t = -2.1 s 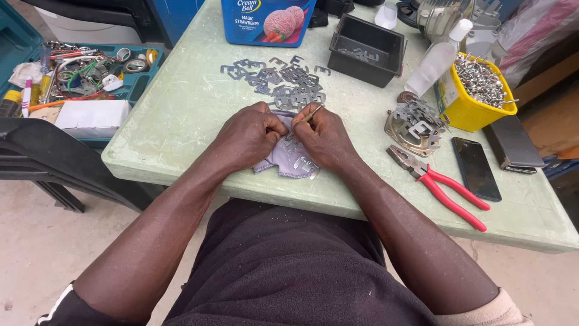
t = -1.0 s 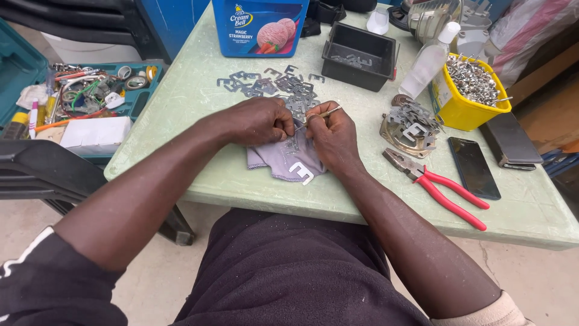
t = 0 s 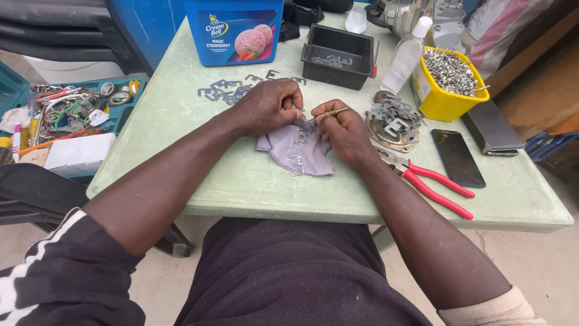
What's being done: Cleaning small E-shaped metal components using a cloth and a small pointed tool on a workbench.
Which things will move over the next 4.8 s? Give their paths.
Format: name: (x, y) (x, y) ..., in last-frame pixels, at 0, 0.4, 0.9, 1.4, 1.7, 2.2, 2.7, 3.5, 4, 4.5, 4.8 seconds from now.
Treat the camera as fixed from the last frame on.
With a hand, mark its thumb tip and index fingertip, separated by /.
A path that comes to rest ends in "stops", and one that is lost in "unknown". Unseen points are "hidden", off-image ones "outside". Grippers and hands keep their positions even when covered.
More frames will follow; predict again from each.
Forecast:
thin pointed metal tool: (329, 113) (325, 114) (326, 114) (324, 114) (324, 115) (327, 115) (325, 117) (327, 148) (325, 110) stops
E-shaped metal piece: (301, 115) (302, 136) (304, 133) (304, 124) (297, 129) (298, 133) (299, 130) (300, 134) (300, 137) (298, 134) (296, 134)
left hand: (300, 116)/(298, 108) (300, 141)/(298, 133) (298, 143)/(299, 138) (298, 116)/(295, 124) (287, 136)/(288, 135) (295, 143)/(292, 133) (290, 139)/(292, 130) (292, 121)/(289, 117) (297, 133)/(302, 133) (294, 134)/(296, 128) (296, 138)/(298, 134)
right hand: (321, 117)/(313, 115) (316, 124)/(311, 119) (317, 121)/(313, 118) (317, 121)/(312, 118) (315, 121)/(312, 119) (318, 113)/(312, 119) (313, 124)/(312, 119) (322, 156)/(309, 146) (323, 108)/(314, 110) (317, 117)/(314, 120) (321, 107)/(314, 115)

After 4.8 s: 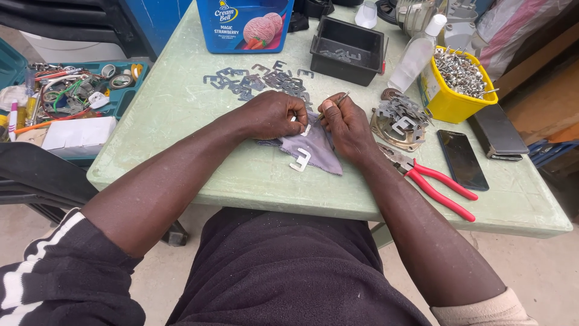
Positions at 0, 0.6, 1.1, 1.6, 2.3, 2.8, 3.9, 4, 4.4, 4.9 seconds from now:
thin pointed metal tool: (331, 107) (329, 109) (328, 109) (331, 108) (320, 105) stops
left hand: (302, 131)/(304, 127) (295, 121)/(305, 115) (303, 114)/(311, 109) (290, 117)/(292, 112) (290, 122)/(291, 123) stops
right hand: (328, 100)/(321, 109) (319, 106)/(316, 113) (320, 118)/(316, 115) (323, 116)/(319, 111) (315, 108)/(311, 108) (311, 113)/(307, 113) (310, 112)/(306, 112) (310, 112)/(307, 111) (313, 110)/(308, 109) (309, 113)/(305, 112)

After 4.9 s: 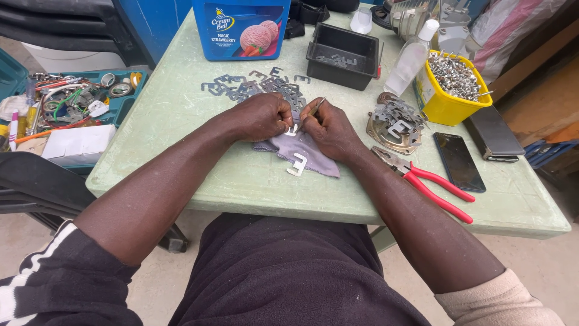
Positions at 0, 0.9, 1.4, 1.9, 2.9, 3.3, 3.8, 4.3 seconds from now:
thin pointed metal tool: (313, 111) (312, 112) (314, 111) (314, 108) (329, 107) (328, 109) (318, 120) (320, 106)
E-shaped metal piece: (290, 129) (291, 130) (291, 130) (290, 129) (293, 126) (290, 132) (293, 117) (295, 141)
left hand: (287, 129)/(285, 130) (287, 130)/(285, 130) (287, 131)/(284, 131) (287, 130)/(284, 130) (293, 123)/(295, 121) (292, 123)/(304, 121) (294, 105)/(298, 96) (301, 133)/(307, 126)
right hand: (305, 118)/(302, 117) (303, 119)/(300, 118) (308, 117)/(303, 116) (310, 112)/(306, 112) (323, 101)/(319, 106) (322, 106)/(316, 110) (312, 123)/(304, 129) (316, 107)/(311, 112)

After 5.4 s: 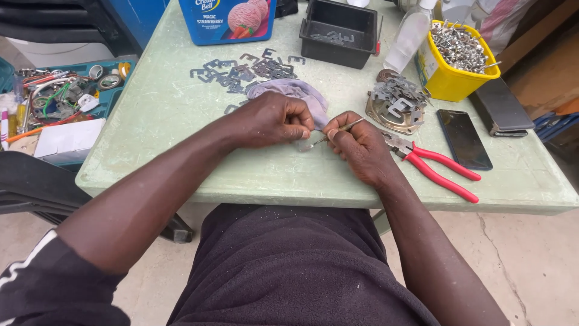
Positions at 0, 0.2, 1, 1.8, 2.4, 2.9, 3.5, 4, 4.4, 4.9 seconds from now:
left hand: (307, 137)/(309, 132) (300, 141)/(299, 138) (310, 145)/(312, 143) (309, 148)/(304, 144) stops
right hand: (333, 133)/(327, 131) (331, 138)/(326, 131) (331, 141)/(323, 139) (328, 145)/(320, 143) stops

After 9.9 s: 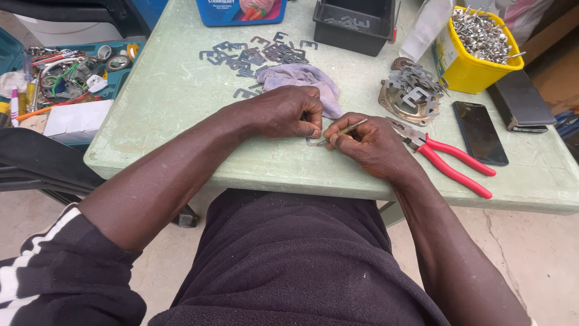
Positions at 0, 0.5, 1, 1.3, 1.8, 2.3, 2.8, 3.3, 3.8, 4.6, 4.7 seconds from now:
thin pointed metal tool: (344, 131) (344, 131) (339, 135) (340, 134) (340, 132) (355, 120) (356, 104) (343, 108) (346, 106) (339, 125) (341, 131)
left hand: (318, 136)/(313, 133) (318, 134)/(313, 132) (317, 135)/(312, 131) (318, 136)/(313, 132) (318, 134)/(312, 132) (318, 124)/(318, 129) (309, 109)/(319, 109) (295, 124)/(304, 116) (296, 124)/(304, 111) (298, 134)/(292, 136) (299, 141)/(290, 141)
right hand: (334, 137)/(326, 134) (335, 136)/(326, 132) (322, 142)/(317, 136) (327, 142)/(319, 137) (328, 141)/(321, 137) (345, 121)/(338, 117) (335, 103)/(331, 122) (336, 116)/(328, 114) (338, 110)/(334, 106) (331, 127)/(323, 121) (329, 131)/(322, 126)

